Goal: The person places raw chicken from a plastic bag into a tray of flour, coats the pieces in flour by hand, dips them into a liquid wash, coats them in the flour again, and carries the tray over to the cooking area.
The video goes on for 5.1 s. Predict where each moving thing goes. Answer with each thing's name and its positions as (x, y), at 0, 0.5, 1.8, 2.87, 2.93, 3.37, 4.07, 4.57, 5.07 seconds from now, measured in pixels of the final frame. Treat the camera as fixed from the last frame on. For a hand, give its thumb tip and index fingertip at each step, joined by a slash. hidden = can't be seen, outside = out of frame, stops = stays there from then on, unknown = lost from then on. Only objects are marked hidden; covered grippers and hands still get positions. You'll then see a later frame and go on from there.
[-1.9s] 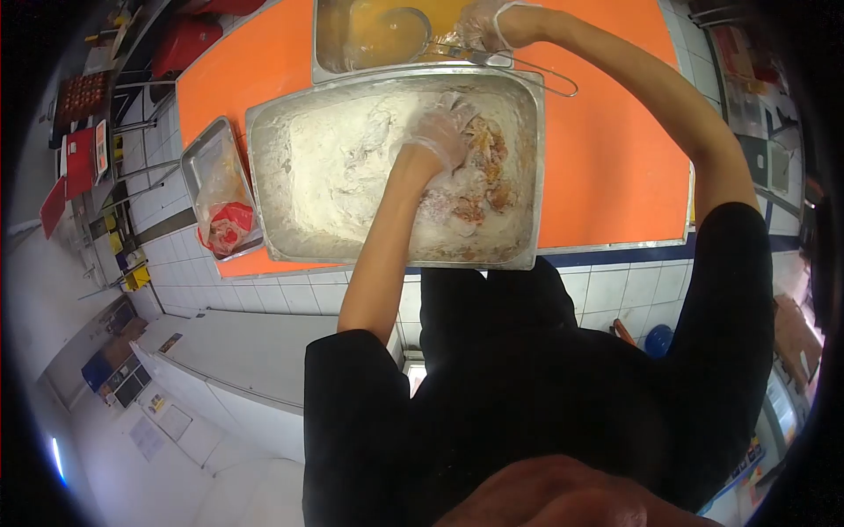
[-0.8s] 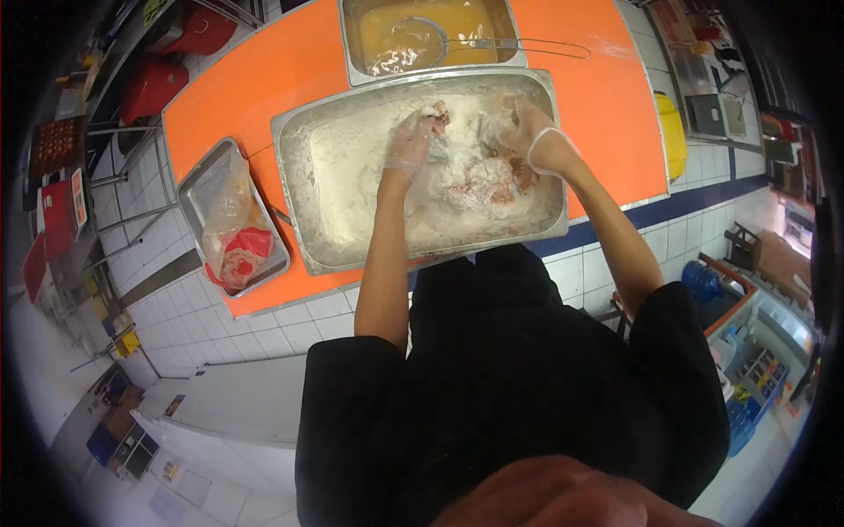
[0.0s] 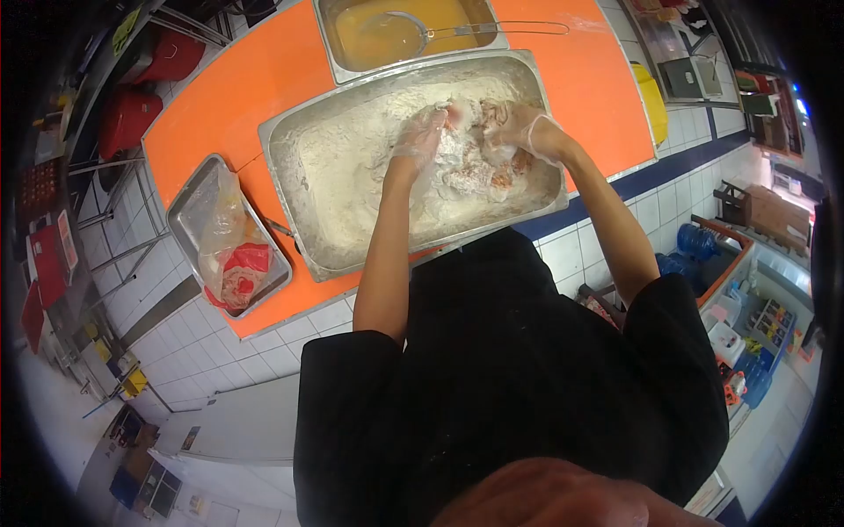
handful of floured chicken pieces: (488, 121) (497, 126) (481, 103) (374, 25) (373, 33) (374, 37) (453, 91) (464, 104) (464, 104)
handful of floured chicken pieces: hidden hidden hidden (396, 142) (395, 142) (388, 157) (402, 170) (391, 163) (390, 182)
left hand: (443, 112)/(430, 112) (496, 119)/(485, 116) (494, 109)/(474, 96) (399, 157)/(380, 135) (396, 161)/(378, 137) (400, 184)/(375, 161) (419, 183)/(402, 162) (376, 150)/(383, 144) (390, 178)/(391, 173)
right hand: (498, 139)/(494, 126) (508, 131)/(493, 107) (499, 118)/(495, 98) (367, 18)/(362, 13) (365, 26)/(362, 20) (364, 26)/(358, 18) (454, 62)/(452, 59) (427, 164)/(419, 138) (443, 145)/(438, 123)

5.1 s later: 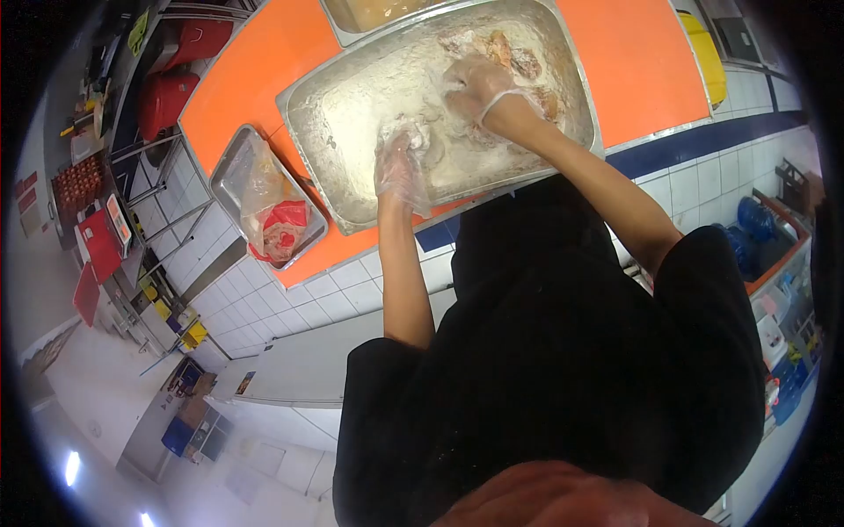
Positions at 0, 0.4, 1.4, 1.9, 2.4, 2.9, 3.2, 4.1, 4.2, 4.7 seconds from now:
handful of floured chicken pieces: (406, 137) (424, 101) outside outside (501, 16) (523, 41) stops
handful of floured chicken pieces: hidden hidden (396, 155) (388, 149) (425, 127) (470, 124) (490, 119) (473, 78) (462, 81) (470, 105)
left hand: (403, 133)/(407, 127) (395, 119)/(397, 111) (413, 158)/(390, 147) (399, 148)/(382, 134) (425, 125)/(405, 112) (486, 139)/(487, 113) (500, 133)/(493, 116) (479, 87)/(470, 68) (463, 94)/(458, 83) (450, 108)/(451, 108)
right hand: (450, 97)/(445, 75) (440, 108)/(416, 87) outside outside (495, 13)/outside (539, 94)/(536, 75) (539, 107)/(535, 81) (532, 122)/(536, 93) (526, 123)/(530, 86) (506, 127)/(488, 76)

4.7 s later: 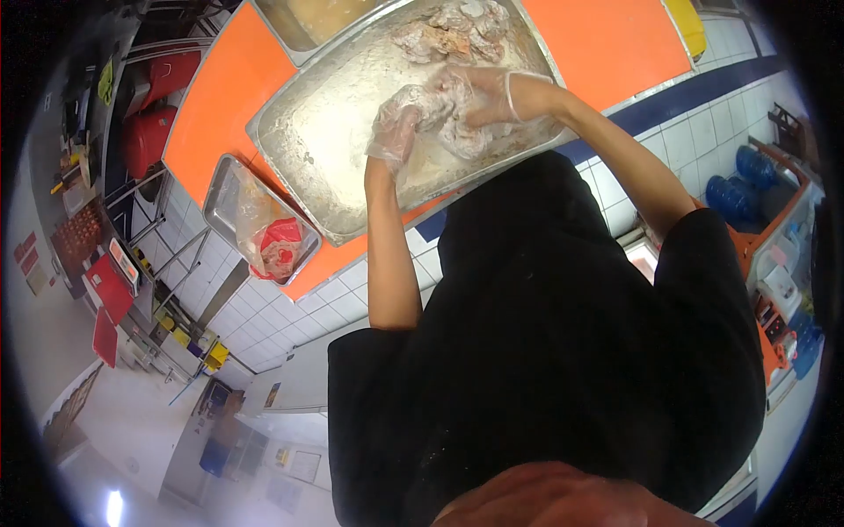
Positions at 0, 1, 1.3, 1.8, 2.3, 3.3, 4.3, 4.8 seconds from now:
handful of floured chicken pieces: (430, 103) (308, 8) (322, 12) (317, 13) (340, 7) (458, 51) (458, 51) hidden
handful of floured chicken pieces: hidden (425, 99) (399, 109) (381, 142) (392, 154) (394, 140) (437, 83) (395, 95)
left hand: (412, 108)/(416, 106) (454, 129)/(443, 91) (438, 124)/(421, 95) (397, 148)/(377, 139) (371, 156)/(379, 147) (382, 141)/(389, 121) (465, 87)/(439, 71) (432, 107)/(387, 81)
right hand: (468, 119)/(441, 70) (306, 14)/(291, 1) (328, 20)/(316, 13) (322, 16)/(308, 5) (348, 7)/outside (450, 96)/(432, 75) (494, 97)/(493, 56) (467, 55)/(472, 18)

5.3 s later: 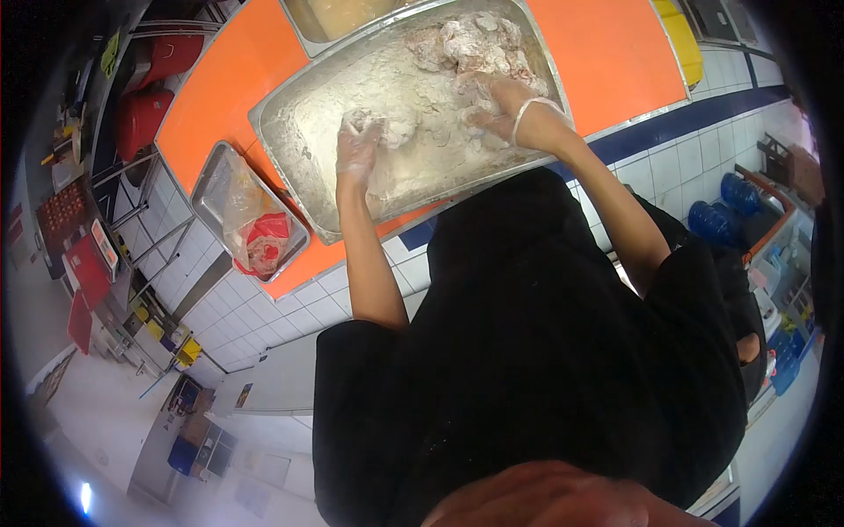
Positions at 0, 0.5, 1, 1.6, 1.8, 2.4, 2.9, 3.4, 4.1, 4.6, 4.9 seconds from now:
handful of floured chicken pieces: (382, 126) (414, 106) (455, 100) outside outside outside outside (454, 32) stops
handful of floured chicken pieces: hidden hidden hidden hidden hidden (366, 161) (371, 157) (437, 128) (444, 147) (439, 132) (473, 127)
left hand: (386, 125)/(369, 113) (422, 120)/(398, 95) (444, 152)/(406, 124) (437, 142)/(418, 119) (408, 154)/(391, 136) (385, 166)/(362, 158) (383, 148)/(374, 142) (419, 123)/(415, 122) (460, 158)/(437, 149) (435, 143)/(422, 129) (476, 142)/(453, 116)
right hand: (475, 117)/(470, 81) (428, 130)/(419, 90) (454, 107)/(449, 75) outside (334, 0)/outside (339, 1)/outside (354, 2)/outside (470, 85)/(459, 49) (487, 117)/(485, 94) (496, 123)/(486, 87) (493, 144)/(484, 109)

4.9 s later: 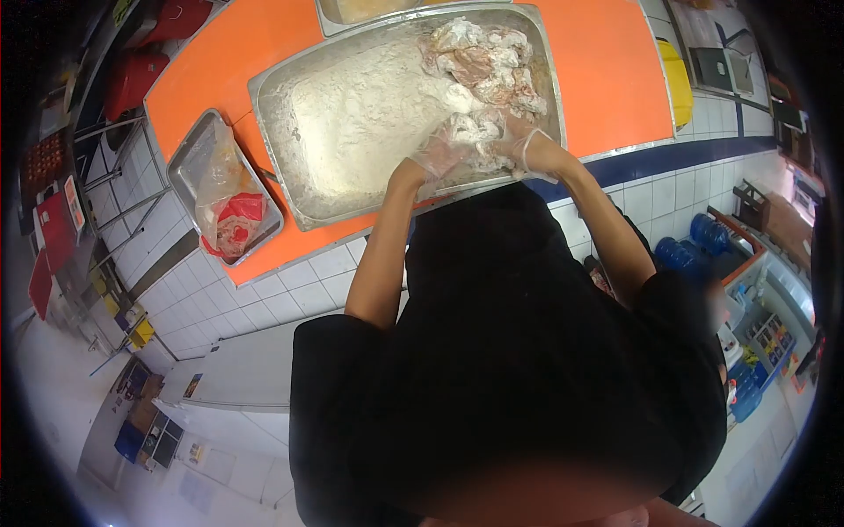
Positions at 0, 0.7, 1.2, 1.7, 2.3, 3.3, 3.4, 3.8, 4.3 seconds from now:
handful of floured chicken pieces: (472, 132) (496, 131) (467, 107) (429, 118) (423, 101) (425, 115) (428, 115) (408, 115) (412, 90)
left hand: (471, 148)/(451, 120) (454, 139)/(415, 126) (395, 111)/(410, 96) (410, 99)/(430, 94) (402, 104)/(405, 104) (366, 122)/(381, 110) (371, 120)/(382, 109) (410, 113)/(408, 105) (392, 89)/(405, 79)
right hand: (492, 150)/(486, 116) (509, 136)/(521, 110) (471, 127)/(468, 84) (442, 132)/(428, 101) (439, 117)/(433, 78) (440, 124)/(436, 113) (438, 130)/(436, 111) (430, 125)/(408, 94) (423, 91)/(414, 81)

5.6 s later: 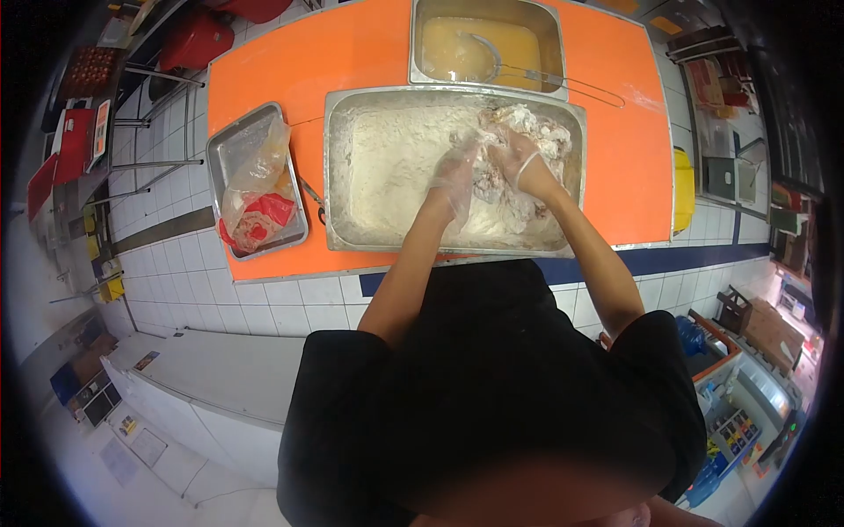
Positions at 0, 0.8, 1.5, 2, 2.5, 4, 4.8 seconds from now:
handful of floured chicken pieces: (488, 145) (448, 50) (501, 75) (552, 132) (557, 146) stops
handful of floured chicken pieces: hidden (520, 207) (520, 207) (520, 207) (513, 211) (455, 198) (450, 203)
left hand: (477, 146)/(479, 140) (505, 222)/(504, 187) (501, 210)/(499, 193) (511, 194)/(486, 160) (507, 220)/(499, 204) (448, 201)/(438, 187) (447, 214)/(441, 192)
right hand: (489, 149)/(489, 131) (449, 42)/(454, 39) (508, 35)/(508, 37) (552, 130)/(551, 120) (559, 173)/(553, 161) (470, 215)/(473, 204) (476, 209)/(479, 185)

